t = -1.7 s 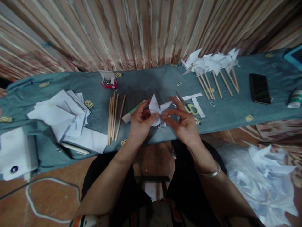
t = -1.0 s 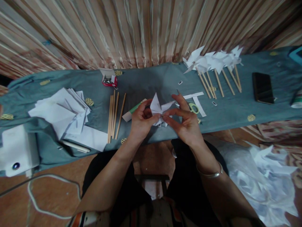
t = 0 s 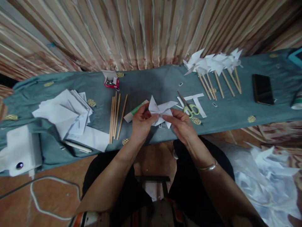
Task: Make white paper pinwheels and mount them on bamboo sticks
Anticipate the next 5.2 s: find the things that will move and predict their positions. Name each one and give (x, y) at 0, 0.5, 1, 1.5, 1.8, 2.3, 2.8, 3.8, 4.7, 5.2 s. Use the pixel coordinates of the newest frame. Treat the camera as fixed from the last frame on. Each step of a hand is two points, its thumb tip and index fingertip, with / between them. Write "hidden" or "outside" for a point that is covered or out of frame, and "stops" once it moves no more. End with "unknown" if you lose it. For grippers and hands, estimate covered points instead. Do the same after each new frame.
white paper pinwheel: (160, 113) (162, 115) (164, 115) (163, 116) (163, 117) (163, 118) (163, 119) (163, 118) (163, 119) (145, 106)
left hand: (161, 115)/(154, 104) (164, 117)/(155, 104) (163, 117)/(161, 112) (163, 118)/(161, 118) (164, 118)/(161, 119) (164, 120)/(161, 120) (163, 121)/(161, 120) (166, 120)/(154, 104) (166, 121)/(156, 107) (146, 108)/(136, 96)
right hand: (163, 115)/(163, 114) (161, 117)/(164, 116) (164, 115)/(165, 115) (162, 118)/(164, 118) (163, 118)/(163, 116) (162, 120)/(163, 118) (162, 121)/(163, 120) (162, 121)/(163, 120) (161, 120)/(162, 118) (174, 114)/(170, 115)

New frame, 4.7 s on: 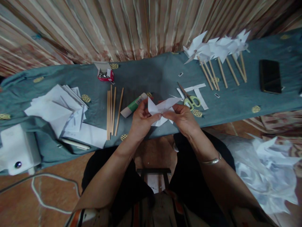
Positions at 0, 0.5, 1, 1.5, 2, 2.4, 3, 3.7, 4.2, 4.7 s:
white paper pinwheel: (161, 112) (141, 99) (148, 103) (153, 104) (157, 106) (157, 107) stops
small metal thumbtack: hidden hidden hidden (166, 106) (159, 109) (159, 109) (159, 110) stops
left hand: (164, 115)/(154, 100) (143, 102)/(131, 88) (149, 106)/(139, 92) (153, 106)/(143, 92) (159, 108)/(149, 94) (159, 110)/(149, 95) (159, 110)/(151, 95) (160, 110)/(151, 95) (161, 110)/(152, 95) (161, 112)/(154, 96)
right hand: (159, 114)/(160, 112) (173, 107)/(169, 108) (167, 110)/(164, 111) (169, 106)/(168, 106) (162, 111)/(161, 111) (161, 112)/(160, 111) (160, 113)/(161, 111) stops

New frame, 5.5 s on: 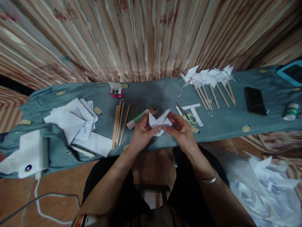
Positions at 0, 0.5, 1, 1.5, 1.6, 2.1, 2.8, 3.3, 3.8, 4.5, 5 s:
white paper pinwheel: (160, 124) (161, 126) (160, 128) (160, 128) (160, 127) (161, 128) (161, 129) (161, 127) (160, 128) (155, 130) (153, 131)
left hand: (163, 127)/(157, 114) (164, 129)/(160, 122) (162, 129)/(161, 127) (162, 128)/(159, 128) (161, 129)/(159, 129) (161, 129)/(161, 128) (162, 130)/(160, 129) (163, 129)/(161, 125) (164, 130)/(160, 126) (158, 132)/(156, 127) (155, 134)/(153, 128)
right hand: (162, 128)/(166, 117) (162, 129)/(165, 127) (160, 129)/(163, 127) (160, 129)/(162, 127) (160, 130)/(162, 128) (160, 131)/(161, 128) (160, 130)/(162, 129) (160, 129)/(163, 127) (160, 129)/(160, 129) (155, 133)/(155, 132) (152, 132)/(151, 129)

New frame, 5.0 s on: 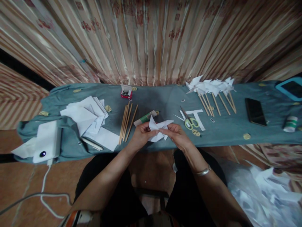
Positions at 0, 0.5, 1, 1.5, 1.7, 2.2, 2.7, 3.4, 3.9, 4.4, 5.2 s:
white paper pinwheel: (159, 129) (156, 130) (160, 125) (161, 125) (162, 125) (168, 125) (173, 142) (176, 143) (176, 142) (173, 133) (173, 141)
bamboo stick: (132, 123) (132, 123) (132, 123) (132, 123) (132, 127) (135, 135) (169, 148) (175, 144) (176, 145) (173, 147) (172, 147)
left hand: (161, 132)/(159, 126) (159, 132)/(158, 127) (139, 120)/(140, 118) (135, 113)/(136, 108) (137, 114)/(137, 110) (136, 111)/(135, 105) (166, 138)/(165, 136) (172, 141)/(170, 140) (174, 141)/(172, 141) (174, 142)/(171, 142) (172, 143)/(168, 147)
right hand: (159, 130)/(156, 128) (156, 132)/(154, 129) (162, 126)/(162, 125) (162, 127)/(161, 124) (164, 127)/(163, 125) (170, 126)/(170, 125) (178, 145)/(176, 145) (181, 141)/(177, 141) (181, 141)/(178, 141) (175, 133)/(173, 133) (180, 141)/(176, 140)

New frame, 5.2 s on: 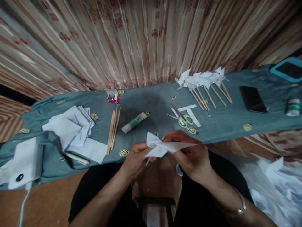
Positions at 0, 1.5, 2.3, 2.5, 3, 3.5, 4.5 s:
white paper pinwheel: (161, 146) (148, 147) (150, 146) (150, 146) (149, 145) (148, 146) (131, 111)
bamboo stick: (152, 156) (152, 179) (155, 177) (155, 177) (155, 175) (155, 175) (141, 145)
left hand: (158, 148)/(157, 153) (155, 157)/(151, 157) (157, 165)/(157, 164) (156, 167)/(157, 165) (154, 167)/(157, 166) (154, 167)/(158, 166) (143, 134)/(142, 132)
right hand: (168, 145)/(163, 144) (151, 146)/(153, 146) (152, 145)/(152, 143) (152, 146)/(151, 144) (151, 146)/(150, 145) (151, 147)/(151, 145) (154, 131)/(155, 133)

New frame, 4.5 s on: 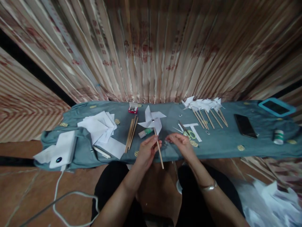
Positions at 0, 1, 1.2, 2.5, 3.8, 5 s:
white paper pinwheel: (153, 120) (163, 115) (168, 118) (168, 116) (176, 123) (174, 121)
bamboo stick: (159, 145) (163, 136) (166, 138) (164, 136) (167, 141) (166, 140)
small metal thumbtack: (153, 120) (163, 115) (169, 118) (168, 116) (176, 123) (174, 121)
left hand: (161, 137)/(158, 136) (165, 136)/(162, 134) (169, 138)/(166, 136) (166, 136)/(164, 134) (170, 141)/(168, 140) (169, 140)/(167, 138)
right hand: (168, 136)/(167, 139) (171, 128)/(171, 128) (174, 122)/(174, 121) (177, 123)/(178, 124) (179, 122)/(178, 121) (180, 121)/(179, 121)

